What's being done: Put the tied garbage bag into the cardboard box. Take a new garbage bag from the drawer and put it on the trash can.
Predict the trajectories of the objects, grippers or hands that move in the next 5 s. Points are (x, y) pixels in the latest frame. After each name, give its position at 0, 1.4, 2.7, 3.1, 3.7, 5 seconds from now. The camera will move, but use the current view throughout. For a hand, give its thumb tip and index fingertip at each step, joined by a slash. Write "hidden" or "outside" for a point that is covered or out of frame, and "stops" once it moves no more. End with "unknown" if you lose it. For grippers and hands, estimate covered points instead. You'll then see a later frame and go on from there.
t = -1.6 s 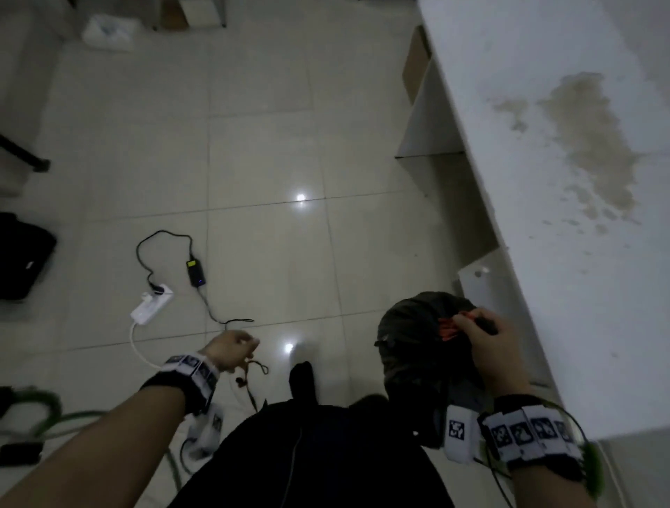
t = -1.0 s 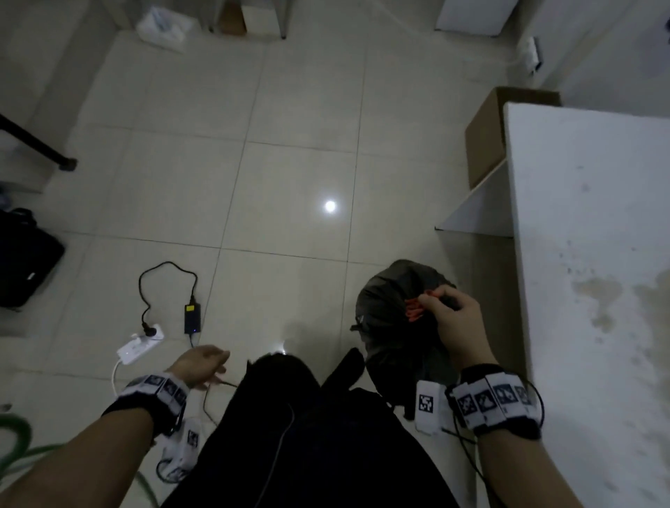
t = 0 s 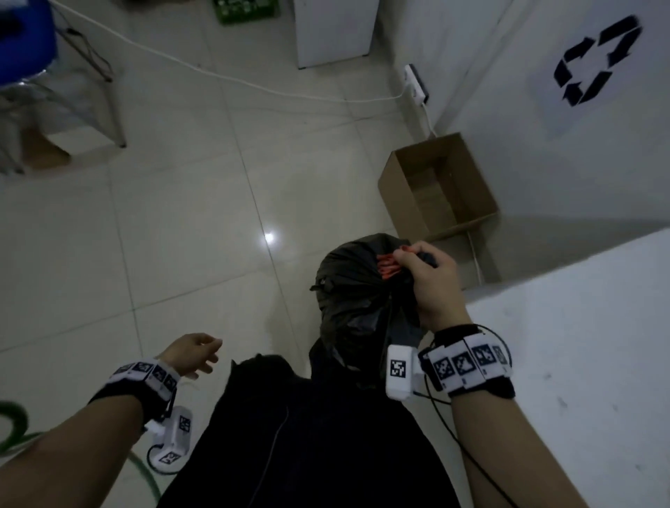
tied black garbage bag with red drawstring: (364, 304) (424, 191) (434, 187) (434, 187) hidden hidden
left hand: (220, 339)/(217, 349) (413, 163)/(403, 147) (326, 182)/(318, 186) (365, 274)/(361, 274) (358, 448)/(357, 428) outside
right hand: (394, 249)/(406, 264) (440, 183)/(438, 183) (410, 191)/(406, 189) (338, 379)/(333, 378) outside outside

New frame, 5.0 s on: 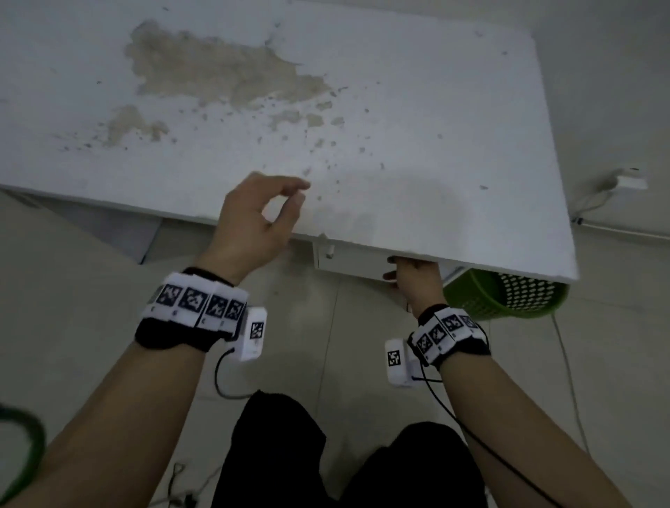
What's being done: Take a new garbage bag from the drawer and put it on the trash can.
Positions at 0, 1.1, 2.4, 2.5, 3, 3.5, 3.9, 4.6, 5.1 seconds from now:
white desk drawer: (382, 258) (398, 337) (399, 323) (401, 315) (403, 250) (400, 259) (400, 259) hidden hidden
new black garbage bag: hidden (371, 288) (362, 206) (361, 199) (362, 199) (355, 206) (448, 420) (514, 453) (654, 298)
left hand: (298, 193)/(307, 185) (342, 296)/(357, 270) (329, 221)/(333, 216) (327, 217)/(331, 206) (327, 213)/(337, 205) (324, 240)/(332, 220) (404, 430)/(405, 430) (510, 485)/(487, 477) outside/(635, 315)
right hand: (396, 258)/(388, 265) (382, 333)/(370, 353) (380, 321)/(367, 342) (385, 303)/(369, 321) (407, 232)/(388, 244) (421, 328)/(415, 347) outside outside outside

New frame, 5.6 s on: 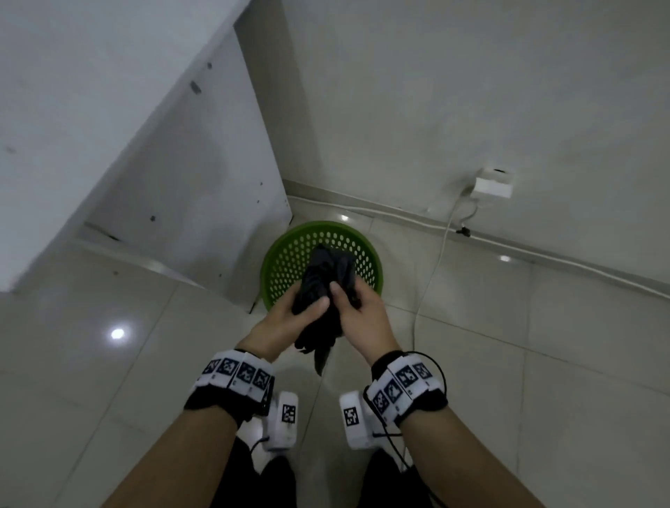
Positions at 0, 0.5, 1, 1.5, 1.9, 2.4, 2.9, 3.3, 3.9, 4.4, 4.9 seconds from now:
new black garbage bag: (325, 293) (309, 281) (305, 280) (314, 287) (311, 258) (284, 233) (313, 289) (322, 269) (320, 296) (320, 276) (317, 290)
left hand: (335, 302)/(324, 281) (267, 256)/(269, 255) (287, 268)/(298, 256) (282, 270)/(282, 269) (298, 259)/(302, 251) (243, 219)/(250, 209) (288, 249)/(298, 255) (216, 234)/(211, 225) (335, 281)/(335, 266) (240, 285)/(244, 288) (280, 288)/(269, 268)
right hand: (332, 282)/(331, 273) (367, 265)/(367, 260) (320, 277)/(318, 265) (367, 271)/(361, 252) (300, 285)/(308, 264) (329, 313)/(336, 282) (320, 271)/(320, 275) (425, 259)/(413, 246) (334, 317)/(336, 314) (417, 266)/(413, 272) (365, 268)/(372, 256)

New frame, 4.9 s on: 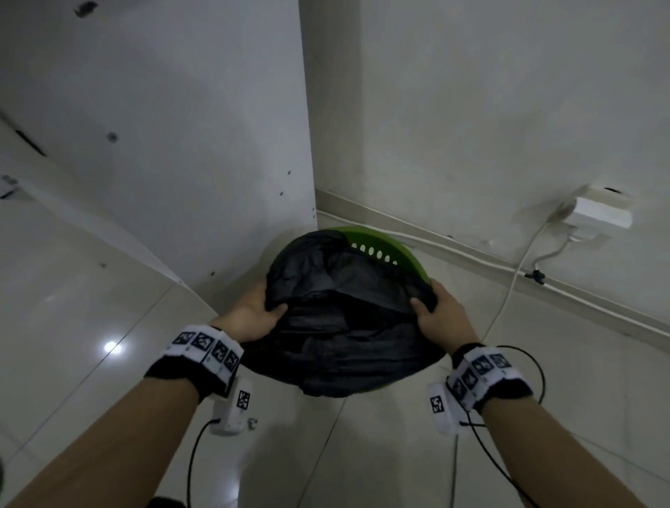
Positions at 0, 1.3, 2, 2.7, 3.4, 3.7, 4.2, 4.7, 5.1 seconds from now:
new black garbage bag: (340, 317) (353, 307) (341, 325) (361, 312) (353, 336) (352, 351) (346, 363) (343, 343) (338, 325)
green perforated trash can: (361, 283) (361, 283) (361, 283) (361, 283) (353, 341) (353, 352) (347, 363) (343, 347) (339, 329)
left hand: (289, 304)/(279, 277) (256, 242)/(248, 273) (263, 348)/(248, 364) (262, 346)/(261, 334) (284, 305)/(264, 277) (284, 310)/(295, 288) (275, 311)/(271, 285) (270, 290)/(257, 289) (265, 293)/(250, 279)
right hand: (413, 296)/(422, 282) (487, 272)/(481, 274) (445, 365)/(434, 376) (441, 398)/(435, 377) (467, 312)/(467, 295) (433, 304)/(431, 298) (444, 346)/(439, 347) (463, 330)/(455, 334) (425, 344)/(414, 350)

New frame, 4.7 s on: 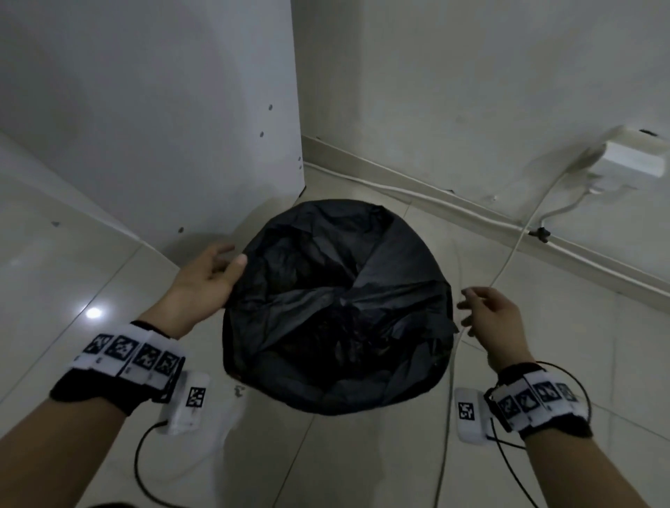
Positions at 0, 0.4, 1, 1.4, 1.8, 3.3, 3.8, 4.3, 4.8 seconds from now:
new black garbage bag: (338, 307) (332, 288) (334, 269) (333, 266) (342, 311) (390, 337) (361, 275) (410, 259) (396, 275)
green perforated trash can: (338, 311) (332, 292) (335, 274) (334, 271) (349, 312) (382, 358) (361, 282) (399, 262) (378, 273)
left hand: (252, 248)/(236, 247) (246, 252)/(227, 236) (257, 269)/(243, 259) (265, 273)/(260, 275) (270, 292)/(280, 269) (295, 307)/(309, 286) (291, 271)/(290, 258) (348, 269)/(344, 279) (352, 305)/(353, 313)
right hand: (469, 291)/(459, 295) (426, 307)/(413, 313) (464, 291)/(460, 292) (445, 282)/(433, 288) (346, 282)/(334, 284) (345, 327)/(345, 298) (391, 257)/(403, 272) (392, 313)/(375, 321) (390, 314)/(368, 304)

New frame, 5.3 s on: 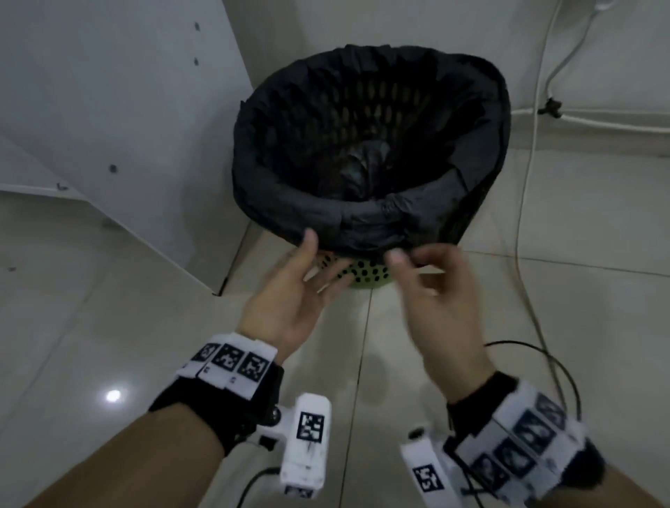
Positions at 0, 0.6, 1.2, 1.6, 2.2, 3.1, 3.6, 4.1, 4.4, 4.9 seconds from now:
new black garbage bag: (368, 152) (362, 148) (369, 142) (369, 143) (373, 141) stops
left hand: (314, 233)/(332, 240) (354, 239)/(368, 269) (374, 237)/(384, 244) (391, 238)/(394, 247) (389, 231)/(393, 237) (388, 235)/(389, 235) (393, 237)/(408, 240) (405, 237)/(399, 235) (398, 233)/(411, 242) (404, 230)/(405, 233)
right hand: (395, 249)/(409, 259) (373, 253)/(358, 245) (393, 252)/(383, 242) (389, 254)/(402, 259) (405, 247)/(398, 249) (396, 256)/(394, 244) (407, 245)/(400, 242) (403, 265)/(412, 257) (424, 238)/(415, 252) (411, 244)/(415, 254)

